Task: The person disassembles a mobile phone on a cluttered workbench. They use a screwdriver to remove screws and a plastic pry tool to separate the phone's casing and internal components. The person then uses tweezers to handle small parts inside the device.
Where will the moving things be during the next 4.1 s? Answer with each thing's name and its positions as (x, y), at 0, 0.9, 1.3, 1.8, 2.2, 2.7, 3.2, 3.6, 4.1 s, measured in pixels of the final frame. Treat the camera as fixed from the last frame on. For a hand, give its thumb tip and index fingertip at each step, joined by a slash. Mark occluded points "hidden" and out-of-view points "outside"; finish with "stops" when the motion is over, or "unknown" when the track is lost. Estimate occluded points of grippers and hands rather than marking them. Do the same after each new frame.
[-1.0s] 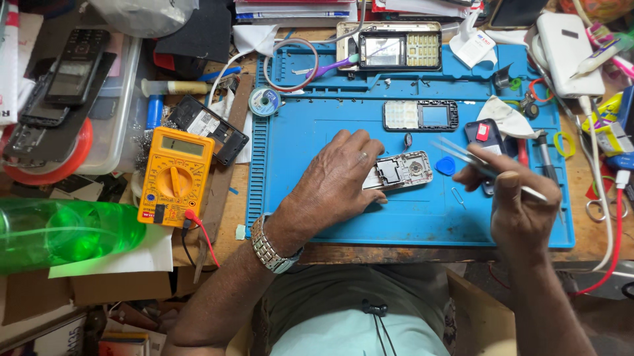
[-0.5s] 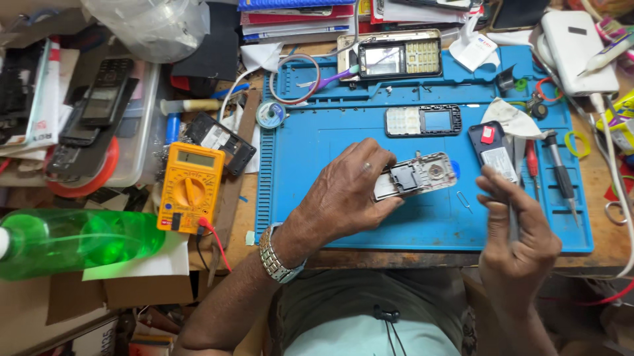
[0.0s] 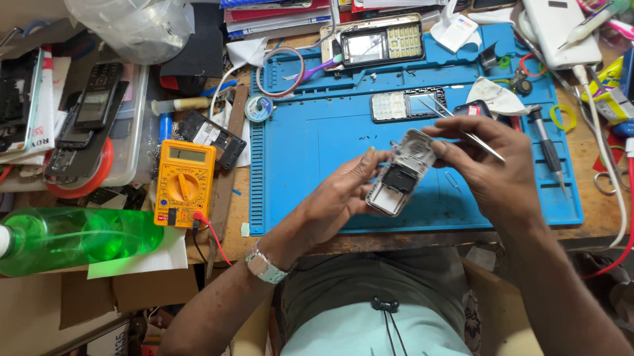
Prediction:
opened white phone body: (402, 173) (355, 160) (355, 165) (378, 172) (369, 163) (364, 162) (359, 160) (357, 164) (367, 161)
metal tweezers: (464, 130) (421, 226) (438, 240) (411, 147) (431, 204) (425, 230) (415, 232) (412, 235) (421, 179)
left hand: (372, 149)/(404, 156) (309, 163)/(364, 146) (317, 168)/(366, 143) (342, 159)/(395, 163) (328, 157)/(380, 137) (328, 160)/(372, 136) (332, 164)/(364, 138) (323, 169)/(361, 141) (351, 169)/(375, 140)
right hand: (439, 144)/(438, 124) (403, 217)/(402, 204) (411, 213)/(404, 195) (390, 154)/(381, 144) (445, 217)/(424, 167) (403, 216)/(405, 201) (396, 214)/(399, 200) (395, 221)/(398, 206) (391, 196)/(396, 167)

